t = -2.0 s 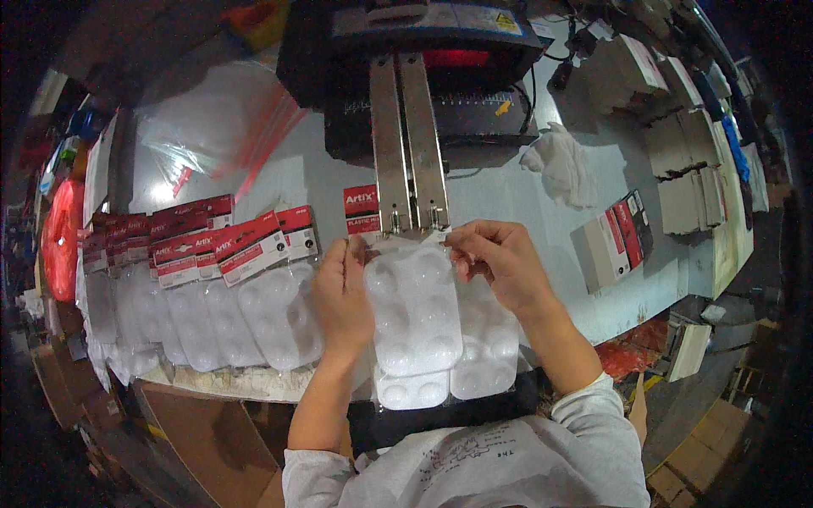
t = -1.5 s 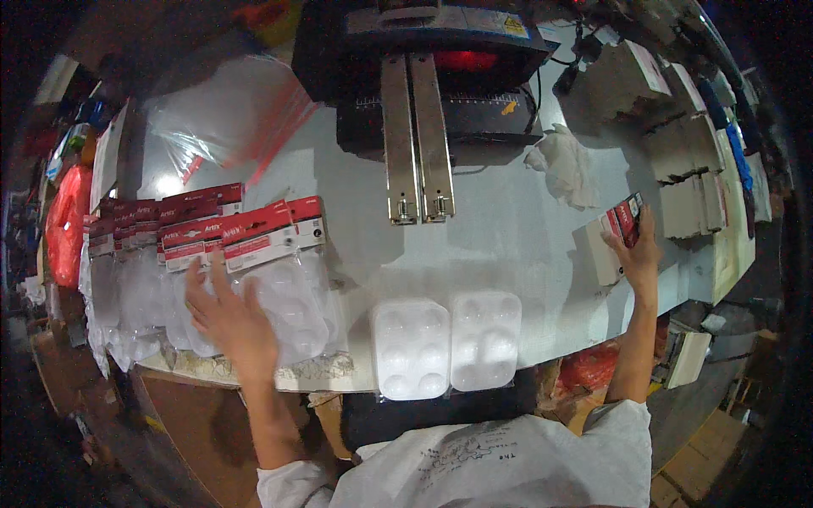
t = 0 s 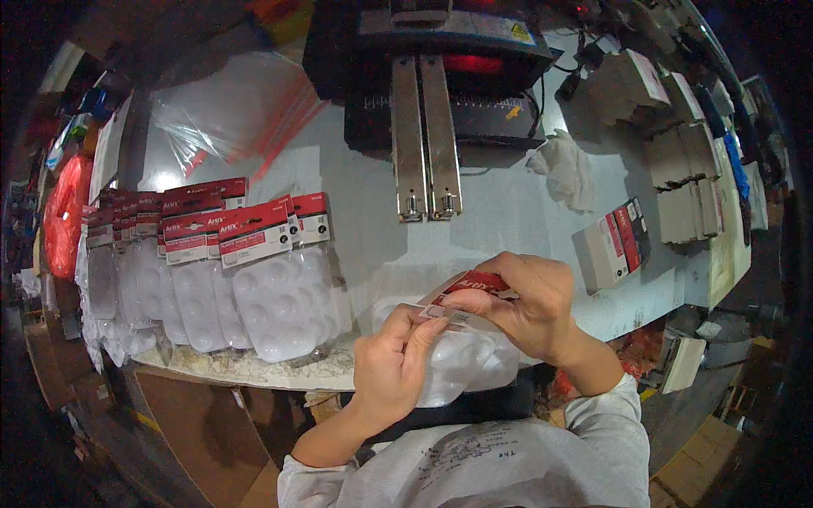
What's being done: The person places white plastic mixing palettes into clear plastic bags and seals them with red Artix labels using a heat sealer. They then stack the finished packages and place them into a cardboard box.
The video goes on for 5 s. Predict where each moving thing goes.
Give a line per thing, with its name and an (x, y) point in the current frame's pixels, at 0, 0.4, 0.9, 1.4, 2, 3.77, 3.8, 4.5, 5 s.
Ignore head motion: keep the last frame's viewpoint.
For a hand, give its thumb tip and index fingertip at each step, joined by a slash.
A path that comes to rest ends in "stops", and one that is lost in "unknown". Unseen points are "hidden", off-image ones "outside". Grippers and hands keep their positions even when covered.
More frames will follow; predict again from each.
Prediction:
bagged white palette: (447, 364) (444, 363) (426, 349) (420, 355) (422, 299) (327, 288) stops
bagged white palette: hidden hidden hidden hidden (412, 374) (446, 365) (447, 364) (419, 346) (415, 296)
red Artix header card: (470, 290) (466, 297) (427, 270) (414, 270) (404, 213) (317, 213) stops
red Artix header card: hidden hidden hidden hidden hidden (482, 294) (481, 294) (421, 263) (401, 211)
left hand: (440, 321)/(433, 319) (435, 318)/(429, 318) (381, 299)/(391, 307) (367, 293)/(381, 295) (368, 232)/(375, 247) (432, 320)/(431, 320) (432, 319)/(428, 320) (378, 286)/(386, 293) (363, 234)/(371, 252)
right hand: (451, 308)/(479, 282) (451, 321)/(483, 294) (475, 297)/(479, 307) (471, 299)/(468, 314) (466, 234)/(457, 244) (467, 314)/(483, 287) (465, 316)/(481, 288) (475, 293)/(472, 305) (463, 239)/(454, 247)

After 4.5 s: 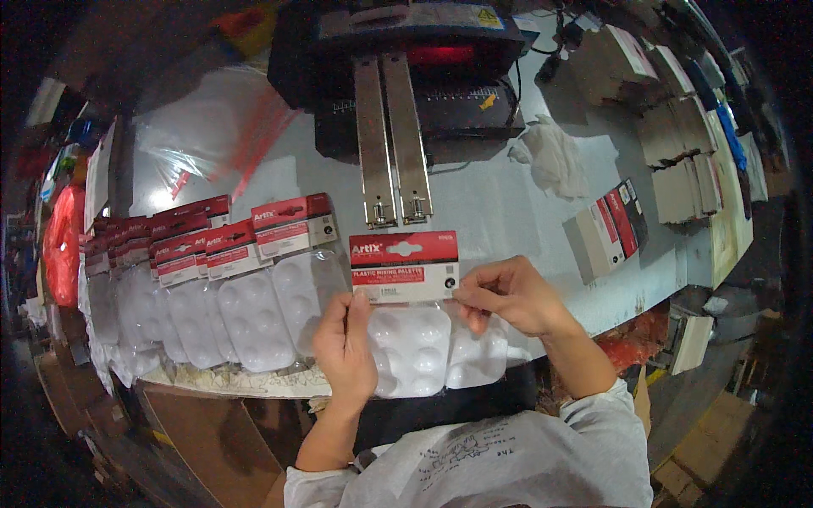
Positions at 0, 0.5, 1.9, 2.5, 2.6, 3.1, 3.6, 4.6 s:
bagged white palette: (409, 349) (400, 299) (237, 324) stops
bagged white palette: hidden (403, 377) (403, 360) (426, 367) (425, 366) (409, 355) (403, 332) (398, 294)
red Artix header card: (404, 265) (380, 214) (221, 253) stops
red Artix header card: hidden hidden (618, 228) (440, 304) (445, 302) (410, 276) (391, 247) (377, 210)
left hand: (360, 294)/(370, 300) (342, 242)/(353, 259) (380, 314)/(389, 303) (412, 320)/(408, 328) (412, 321)/(408, 326) (361, 308)/(370, 312) (352, 269)/(362, 286) (337, 232)/(353, 245)
right hand: (460, 294)/(459, 305) (444, 239)/(436, 248) (604, 227)/(619, 199) (440, 320)/(450, 289) (442, 321)/(450, 288) (468, 309)/(467, 313) (448, 266)/(446, 274) (448, 228)/(437, 234)

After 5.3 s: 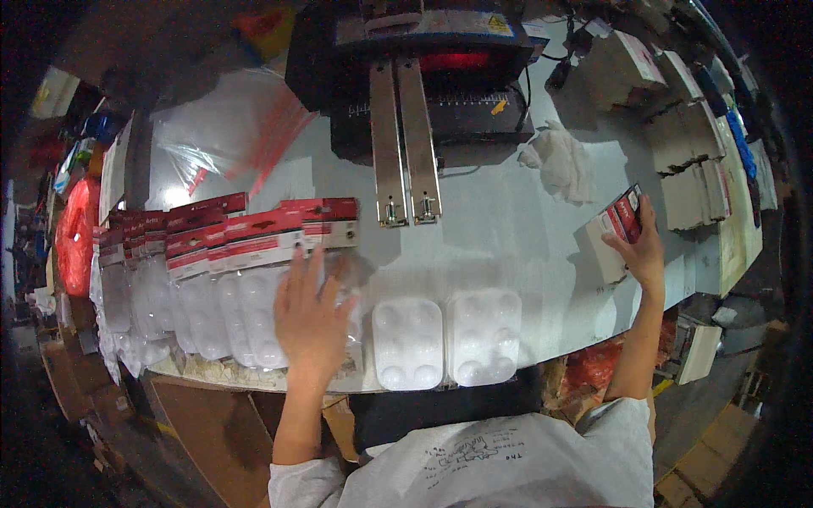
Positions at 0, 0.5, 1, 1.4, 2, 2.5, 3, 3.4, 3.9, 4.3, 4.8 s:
bagged white palette: (408, 343) (408, 343) (428, 367) (429, 363) (414, 352) (409, 292) (265, 297) (296, 293) stops
bagged white palette: (484, 335) (484, 335) (484, 335) (484, 335) (484, 335) (484, 335) (484, 335) (484, 335) (478, 341) (449, 361) (450, 358)
red Artix header card: (264, 237) (304, 242) (304, 242) (304, 242) (304, 242) (304, 242) (304, 242) (304, 242) hidden hidden hidden
red Artix header card: (621, 218) (632, 218) (453, 286) (453, 293) (412, 276) (393, 213) (253, 235) (287, 221) stops
red Artix header card: hidden hidden hidden hidden hidden hidden hidden (626, 217) (575, 255) (480, 286) (474, 286)
left hand: (340, 303)/(334, 266) (384, 307)/(368, 304) (406, 326)/(409, 330) (409, 316)/(407, 328) (368, 303)/(382, 310) (356, 236)/(366, 240) (271, 275)/(249, 268) (457, 299)/(437, 292) (452, 306)/(449, 315) (441, 321)/(443, 321) (437, 320)/(437, 327)
right hand: (605, 239)/(643, 199) (623, 224)/(644, 199) (435, 310)/(452, 282) (439, 313)/(454, 286) (473, 306)/(470, 313) (458, 231)/(449, 240) (627, 216)/(649, 196) (608, 232)/(641, 197) (555, 274)/(561, 241) (468, 311)/(476, 285) (460, 306)/(474, 284)

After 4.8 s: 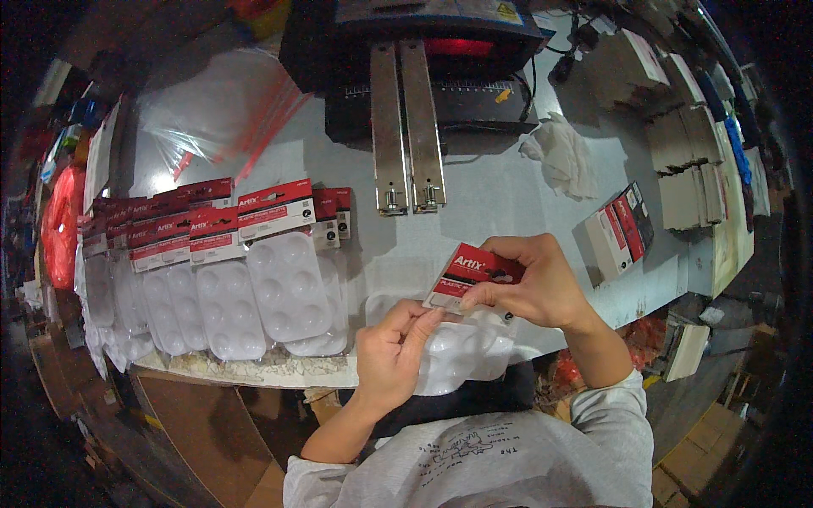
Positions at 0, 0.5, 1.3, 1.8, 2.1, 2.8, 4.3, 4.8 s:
bagged white palette: (450, 356) (449, 357) (422, 349) (408, 289) (398, 300) (268, 317) stops
bagged white palette: (401, 368) (401, 368) (401, 368) (401, 368) (401, 368) (401, 368) (409, 332) (409, 335)
red Artix header card: (474, 279) (475, 287) (422, 267) (389, 200) (385, 208) (250, 240) stops
red Artix header card: hidden hidden hidden hidden hidden (625, 218) (405, 249) (404, 253)
left hand: (434, 315)/(433, 321) (434, 310)/(430, 312) (373, 296)/(382, 296) (348, 231)/(357, 242) (330, 240)/(336, 244) (373, 297)/(351, 292) (357, 279)/(365, 290) (357, 277)/(364, 286)
right hand: (460, 300)/(474, 278) (466, 307)/(468, 278) (479, 299)/(474, 309) (453, 219)/(444, 232) (492, 232)/(486, 230) (606, 233)/(644, 201) (457, 276)/(451, 289) (454, 279)/(451, 290)

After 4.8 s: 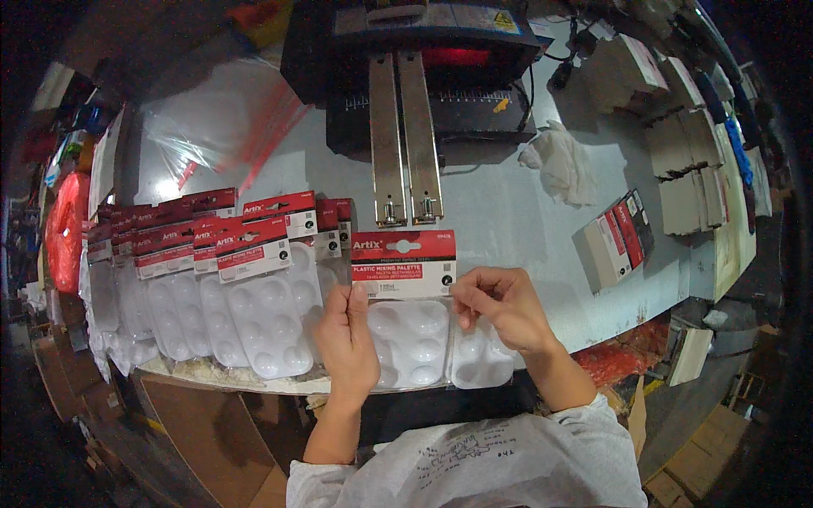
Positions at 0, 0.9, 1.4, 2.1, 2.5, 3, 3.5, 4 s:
bagged white palette: (409, 343) (268, 326) (268, 326) (268, 326) (268, 326) (268, 326) hidden hidden
bagged white palette: (483, 354) (483, 354) (467, 358) (446, 362) (430, 352) (406, 293) (229, 319) hidden
red Artix header card: (403, 263) (251, 251) (251, 251) (251, 251) (251, 251) (251, 251) hidden hidden
red Artix header card: hidden (626, 225) (616, 259) (466, 294) (430, 275) (388, 211) (199, 251) hidden
left hand: (357, 287)/(365, 295) (377, 291)/(353, 277) (436, 308)/(441, 300) (428, 320)/(421, 328) (386, 307)/(391, 311) (355, 234)/(364, 245) (212, 279)/(191, 277) (464, 292)/(441, 277)
right hand: (453, 288)/(450, 299) (609, 237)/(644, 208) (584, 262)/(600, 231) (462, 316)/(472, 283) (484, 309)/(481, 316) (451, 230)/(438, 238) (609, 231)/(643, 208) (595, 242)/(636, 206)

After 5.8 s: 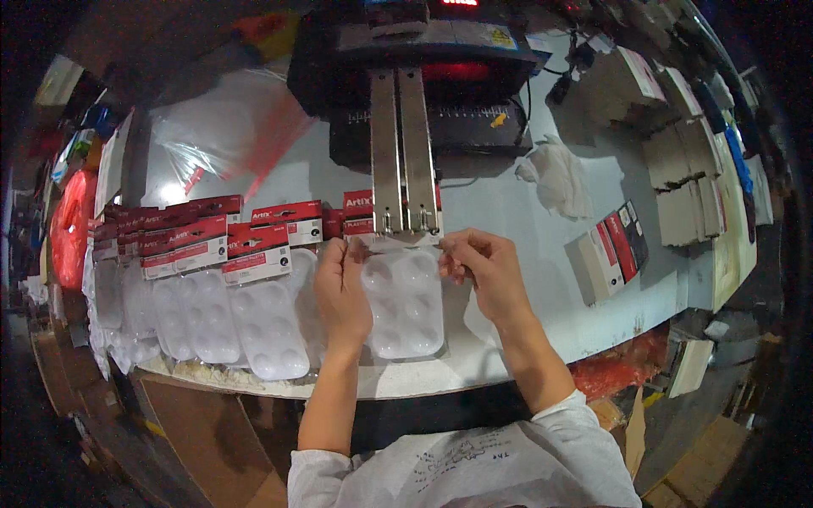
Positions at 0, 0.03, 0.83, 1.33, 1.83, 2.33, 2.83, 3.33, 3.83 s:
bagged white palette: (404, 302) (404, 303) (231, 358) (231, 358) (233, 368) (264, 364) (252, 388) (239, 416) (381, 447)
bagged white palette with red Artix label: hidden hidden (376, 273) (380, 267) (347, 358) (326, 293) (318, 311) (419, 345) (402, 279)
red Artix header card: (387, 218) (386, 220) (210, 277) (210, 277) (211, 290) (229, 287) (213, 309) (194, 373) (367, 395)
left hand: (355, 249)/(362, 268) (354, 245)/(361, 264) (245, 298)/(180, 278) (266, 303)/(193, 277) (263, 311)/(205, 294) (291, 315)/(232, 296) (286, 344)/(235, 312) (266, 391)/(231, 356) (394, 432)/(356, 354)
right hand: (451, 247)/(441, 253) (451, 245)/(440, 251) (381, 283)/(405, 265) (394, 288)/(410, 267) (383, 379)/(396, 352) (338, 307)/(374, 240) (322, 345)/(345, 287) (420, 382)/(440, 315) (435, 382)/(432, 330)

